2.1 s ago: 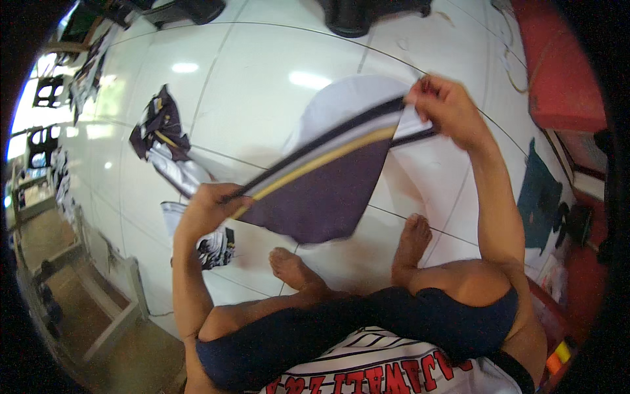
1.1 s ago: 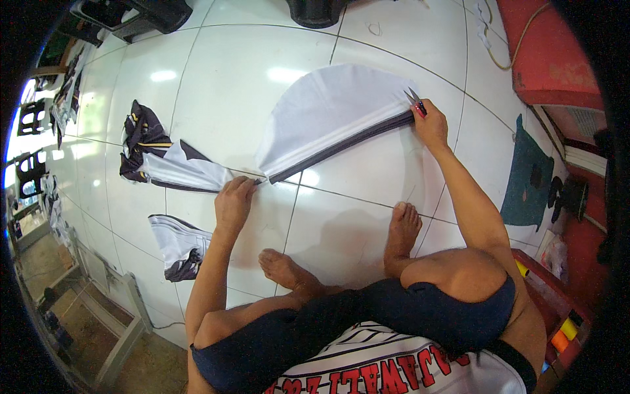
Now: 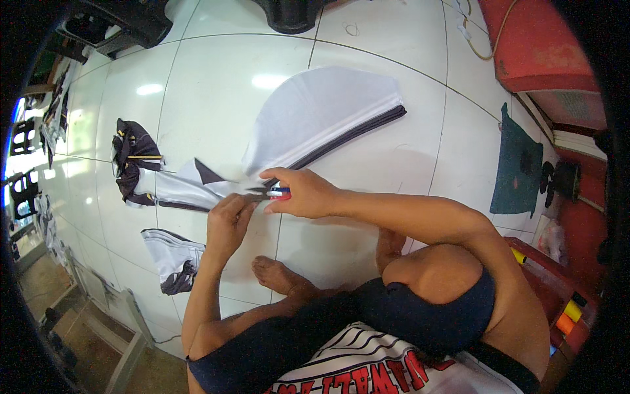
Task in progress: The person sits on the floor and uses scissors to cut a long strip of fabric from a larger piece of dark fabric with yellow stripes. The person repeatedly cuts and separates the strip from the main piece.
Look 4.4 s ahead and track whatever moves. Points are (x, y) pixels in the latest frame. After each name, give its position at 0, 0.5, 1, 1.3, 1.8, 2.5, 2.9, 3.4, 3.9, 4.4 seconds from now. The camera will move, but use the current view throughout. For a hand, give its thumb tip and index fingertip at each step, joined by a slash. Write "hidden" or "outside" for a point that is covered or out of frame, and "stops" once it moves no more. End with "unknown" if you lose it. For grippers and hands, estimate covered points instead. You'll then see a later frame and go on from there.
red-handled thread snips: (273, 193) (394, 61) (417, 83) (404, 98) (364, 112) (277, 179) (283, 178) (386, 75) (413, 94) (398, 118)
dark striped sleeve piece with white back: (192, 189) (282, 174) (318, 115) (326, 119) (288, 121) (288, 121) (288, 121) (288, 121) hidden hidden
dark striped sleeve piece with white back: (132, 183) (132, 183) (132, 183) (183, 190) (191, 208) (187, 209) (183, 204) (275, 179) (312, 113) (321, 118)
dark striped sleeve piece with white back: hidden hidden hidden hidden (132, 167) (132, 167) (132, 167) (132, 167) (132, 167) (191, 173)
left hand: (256, 206)/(254, 200) (217, 212)/(215, 211) (240, 189)/(236, 182) (245, 192)/(240, 188) (254, 197)/(246, 195) (257, 201)/(256, 196) (263, 204)/(254, 194) (199, 204)/(198, 195) (234, 186)/(233, 177) (251, 197)/(248, 188)
right hand: (268, 205)/(272, 190) (370, 65)/(370, 69) (402, 85)/(405, 85) (399, 102)/(404, 101) (357, 124)/(366, 112) (272, 188)/(281, 180) (277, 203)/(284, 191) (380, 87)/(376, 75) (409, 95)/(408, 85) (403, 122)/(402, 111)

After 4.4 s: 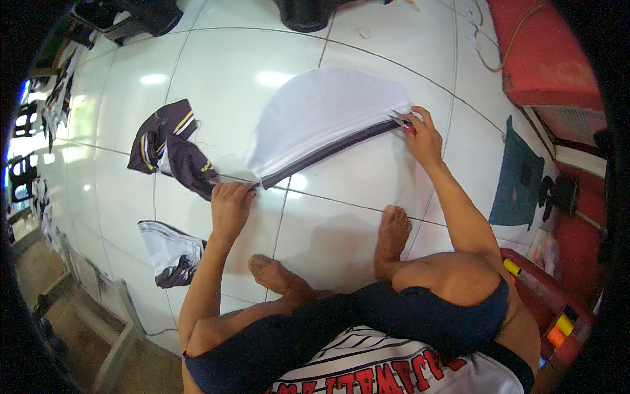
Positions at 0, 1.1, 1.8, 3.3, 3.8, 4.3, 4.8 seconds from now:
red-handled thread snips: (405, 123) (290, 196) (376, 134) (422, 101) (412, 88) (408, 110) (318, 195)
dark striped sleeve piece with white back: (327, 118) (319, 121) (314, 119) (327, 118) stops
dark striped sleeve piece with white back: (192, 165) (200, 182) (200, 189) (221, 172) (221, 172) (221, 172) (233, 187)
left hand: (252, 194)/(249, 185) (257, 208)/(256, 205) (274, 208)/(273, 203) (266, 200)/(266, 196) (265, 199)/(265, 195) (266, 198)/(266, 195) (292, 222)/(287, 215)
right hand: (409, 127)/(408, 116) (303, 195)/(307, 189) (369, 144)/(378, 138) (409, 107)/(418, 112) (402, 97)/(410, 104) (407, 114)/(414, 112) (320, 217)/(319, 203)

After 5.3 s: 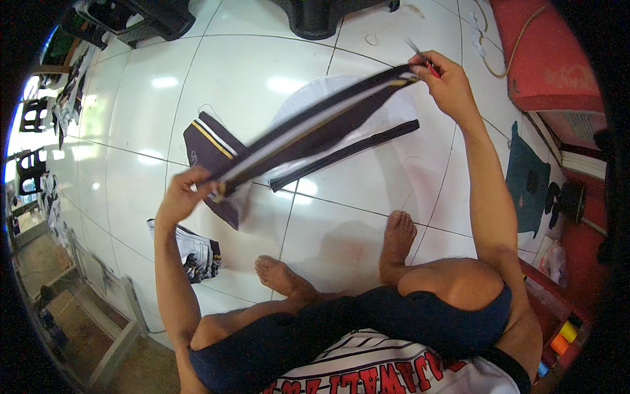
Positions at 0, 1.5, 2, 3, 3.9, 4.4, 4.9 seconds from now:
red-handled thread snips: (426, 61) (400, 144) (325, 163) (319, 189) (420, 72) (433, 61) (441, 54)
dark striped sleeve piece with white back: (315, 133) (335, 124) (327, 123) stops
dark striped sleeve piece with white back: (212, 153) (209, 155) (219, 177) (265, 216) (305, 150) (303, 142) (310, 115)
left hand: (213, 184)/(213, 182) (248, 194)/(244, 190) (265, 202)/(260, 199) (271, 221)/(257, 212) (217, 184)/(224, 178) (204, 182)/(211, 160) (204, 151)/(201, 132)
right hand: (416, 68)/(412, 61) (405, 151)/(401, 134) (331, 175)/(332, 158) (317, 212)/(323, 192) (411, 97)/(402, 88) (427, 82)/(417, 76) (426, 70)/(427, 65)

